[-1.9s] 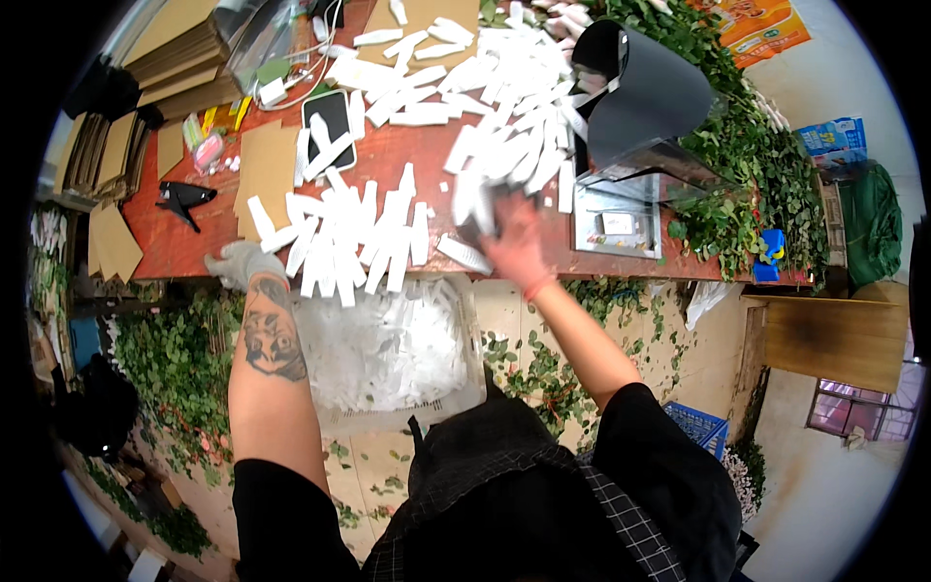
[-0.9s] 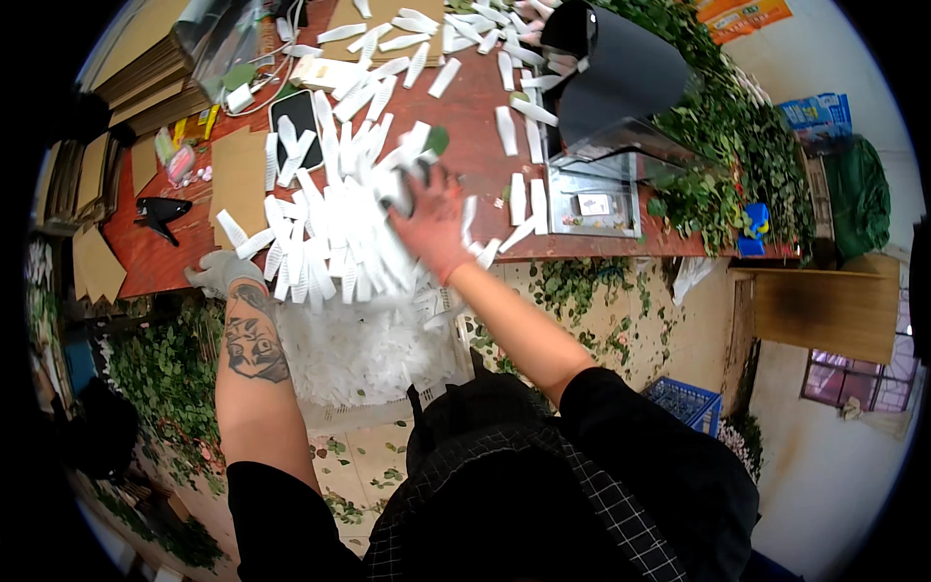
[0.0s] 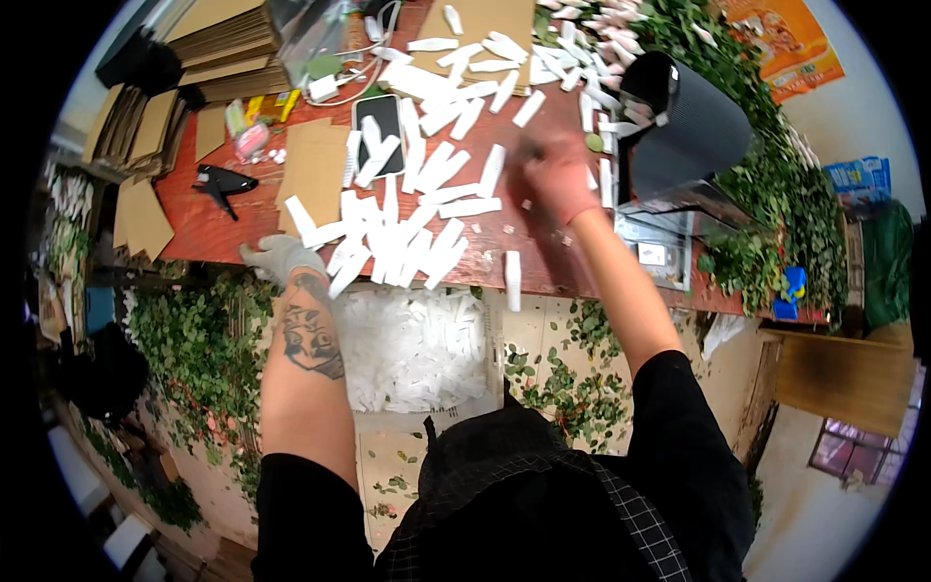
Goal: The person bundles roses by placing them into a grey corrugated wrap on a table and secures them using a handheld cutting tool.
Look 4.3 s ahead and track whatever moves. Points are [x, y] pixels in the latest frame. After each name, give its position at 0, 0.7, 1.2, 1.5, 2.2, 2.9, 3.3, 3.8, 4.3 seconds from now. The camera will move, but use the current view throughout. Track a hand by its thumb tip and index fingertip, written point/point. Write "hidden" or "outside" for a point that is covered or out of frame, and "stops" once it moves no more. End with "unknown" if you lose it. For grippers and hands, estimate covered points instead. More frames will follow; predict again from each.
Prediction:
small brown cardboard piece: [308, 178] [308, 178] [308, 178] [344, 198] [334, 189] stops
pile of white foam bud sleeves: [400, 226] [330, 231] [321, 238] [321, 238] [384, 285] [416, 332] stops
right hand: [532, 153]/[532, 135] [342, 237]/[317, 211] [371, 159]/[363, 125] [416, 186]/[403, 166] [387, 283]/[378, 248] [337, 257]/[323, 224] [442, 60]/[455, 34] [402, 49]/[411, 41] [439, 38]/[457, 27]

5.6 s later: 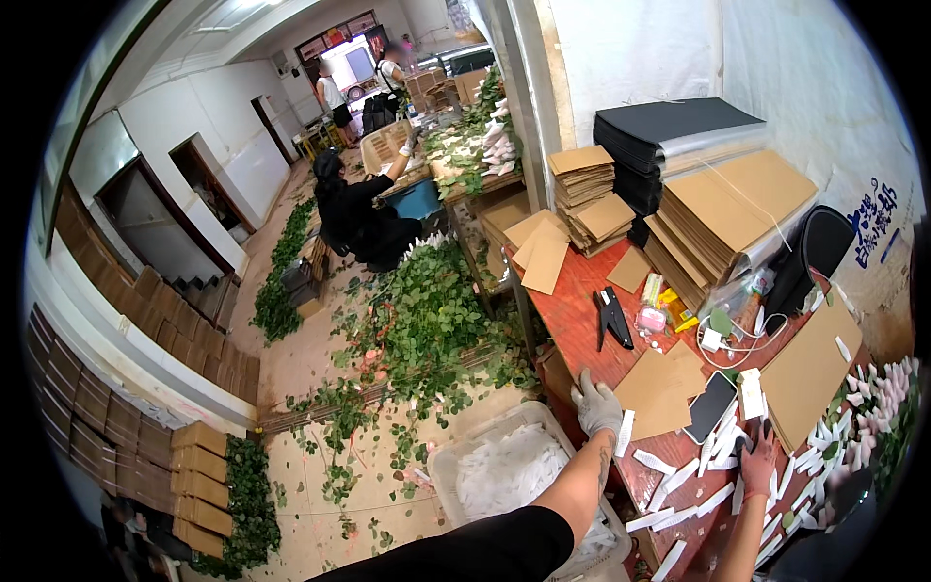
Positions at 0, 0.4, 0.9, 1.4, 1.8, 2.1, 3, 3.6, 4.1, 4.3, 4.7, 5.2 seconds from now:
pile of white foam bud sleeves: [509, 473] [509, 473] [582, 519] [573, 528] [592, 517] [572, 524] stops
left hand: [600, 383]/[584, 371] [597, 387]/[583, 373] [585, 390]/[571, 376] [588, 379]/[576, 367] stops
right hand: [743, 452]/[763, 427] [743, 492]/[768, 471] [597, 539]/[627, 515] [708, 433]/[729, 417] [616, 514]/[632, 492] [614, 449]/[634, 431] [770, 416]/[786, 405] [757, 474]/[780, 465] [713, 531]/[741, 524] [713, 560]/[745, 553] [610, 548]/[645, 531] [649, 492]/[671, 477]

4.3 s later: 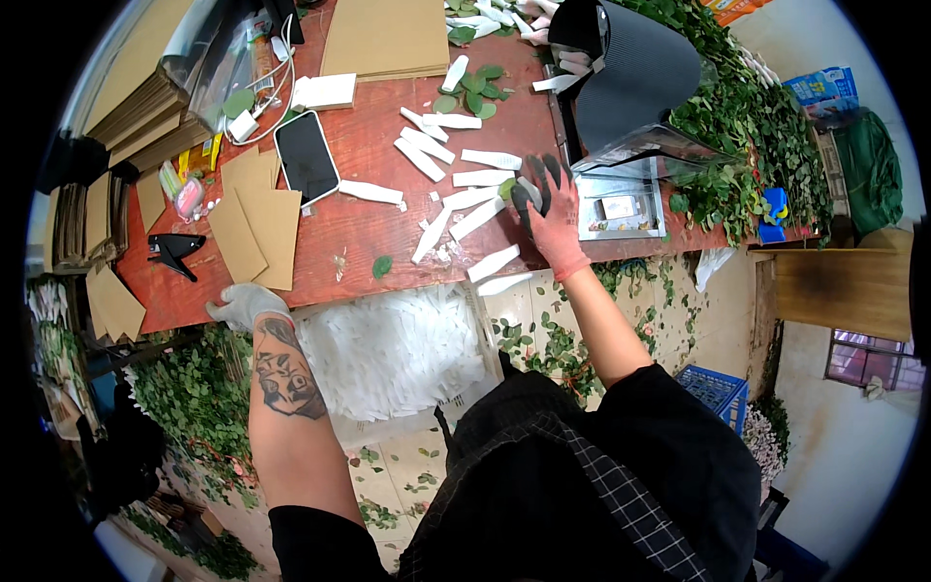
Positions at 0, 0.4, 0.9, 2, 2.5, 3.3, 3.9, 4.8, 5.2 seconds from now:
handful of white foam sleeves: hidden hidden hidden [456, 81] [457, 68] outside [441, 33] [449, 394] [494, 443]
left hand: [224, 294]/[213, 304] [222, 297]/[211, 306] [225, 299]/[213, 307] [225, 298]/[215, 305] [221, 303]/[209, 314] [224, 302]/[211, 313] [224, 305]/[213, 315] [441, 427]/[400, 406] [450, 520]/[442, 504]
right hand: [520, 206]/[539, 167] [424, 338]/[421, 289] [373, 268]/[369, 233] [469, 71]/[460, 60] [479, 56]/[477, 46] outside [445, 48]/[453, 38] [479, 408]/[447, 371] [505, 446]/[483, 429]

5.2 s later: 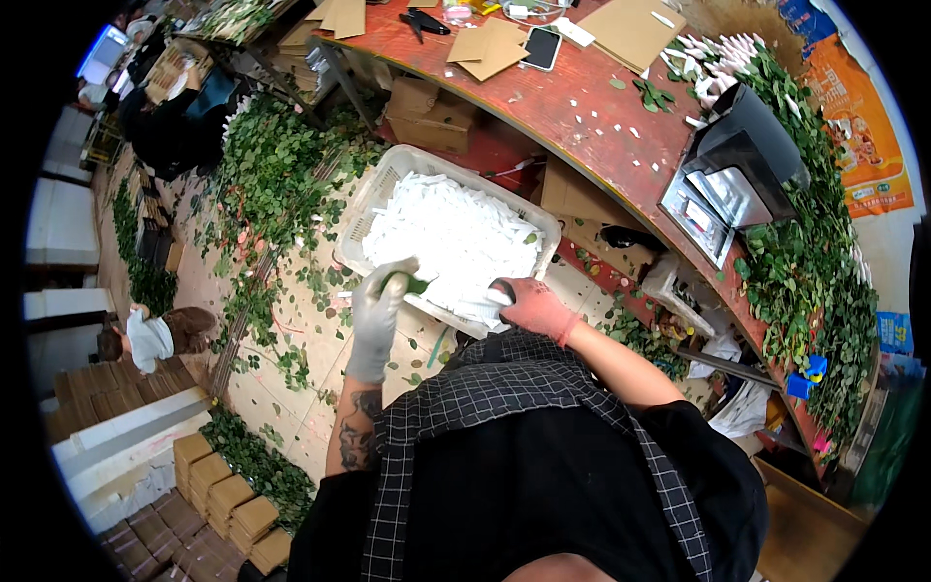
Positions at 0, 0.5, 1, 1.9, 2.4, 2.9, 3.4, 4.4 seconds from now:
grey corrugated wrap: [754, 145] [754, 145] [754, 145] [754, 145] [724, 166] [722, 179] stops
left hand: [413, 284]/[421, 272] [406, 385]/[407, 387] [429, 260]/[432, 268] [683, 107]/[679, 103] [697, 173]/[695, 169] [677, 156]/[660, 162] [681, 167]/[665, 172] [531, 47]/[509, 35]
right hand: [499, 302]/[493, 281] [556, 315]/[563, 305] [596, 372]/[600, 369] [820, 304]/[804, 292] [706, 196]/[700, 173] [701, 204]/[694, 182] [705, 199]/[697, 176] [696, 217]/[691, 193]

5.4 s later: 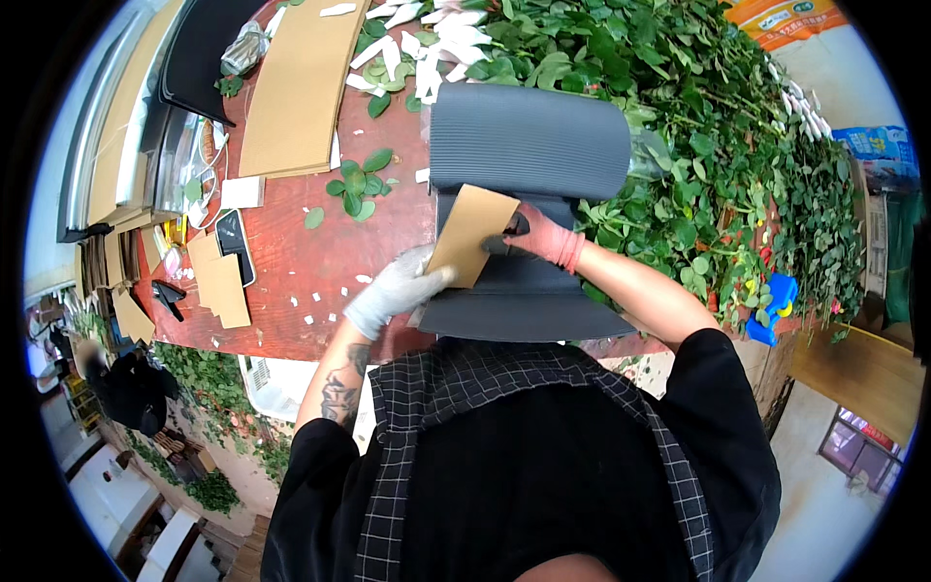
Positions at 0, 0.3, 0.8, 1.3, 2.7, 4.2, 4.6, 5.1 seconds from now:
small brown cardboard piece: [471, 236] [468, 233] [507, 259] [483, 237] stops
left hand: [454, 270]/[458, 248] [442, 262]/[436, 256] [454, 261]/[439, 266] [454, 263]/[439, 262] [451, 275]/[434, 280] [377, 309]/[337, 297] [381, 312]/[338, 299] [337, 329]/[316, 303]
right hand: [499, 245]/[489, 202] [498, 238]/[490, 198] [524, 244]/[505, 232] [505, 224]/[503, 217] [498, 276]/[487, 228] [695, 458]/[662, 411] [572, 411]/[548, 387] [380, 359]/[373, 342]

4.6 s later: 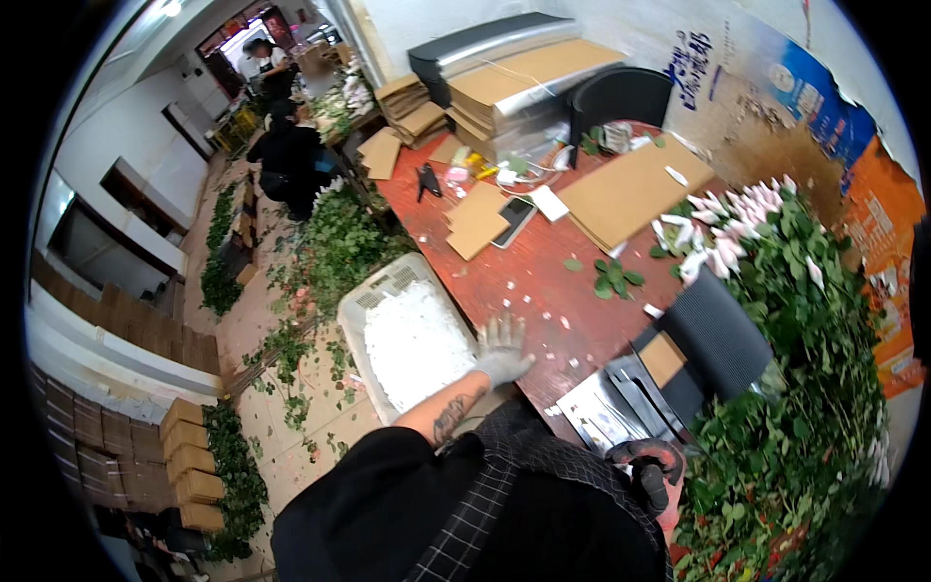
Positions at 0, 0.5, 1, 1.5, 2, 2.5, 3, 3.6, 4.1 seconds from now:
single rose with white sleeve: hidden hidden hidden [832, 309] [832, 309] [832, 309] [832, 309] [853, 317] [891, 258]
left hand: [532, 355]/[519, 318] [503, 328]/[511, 301] [422, 210]/[418, 193] [422, 196]/[424, 183] [440, 240]/[422, 222] [468, 249]/[446, 224] [561, 302]/[552, 265] [545, 327]/[547, 303] [553, 333]/[555, 309]
right hand: [651, 470]/[640, 454] [571, 347]/[565, 341] [549, 331]/[544, 330] [554, 332]/[551, 328] [553, 332]/[550, 330] [556, 343]/[556, 329] [800, 321]/[797, 300] [852, 318]/[850, 315] [880, 243]/[890, 235]

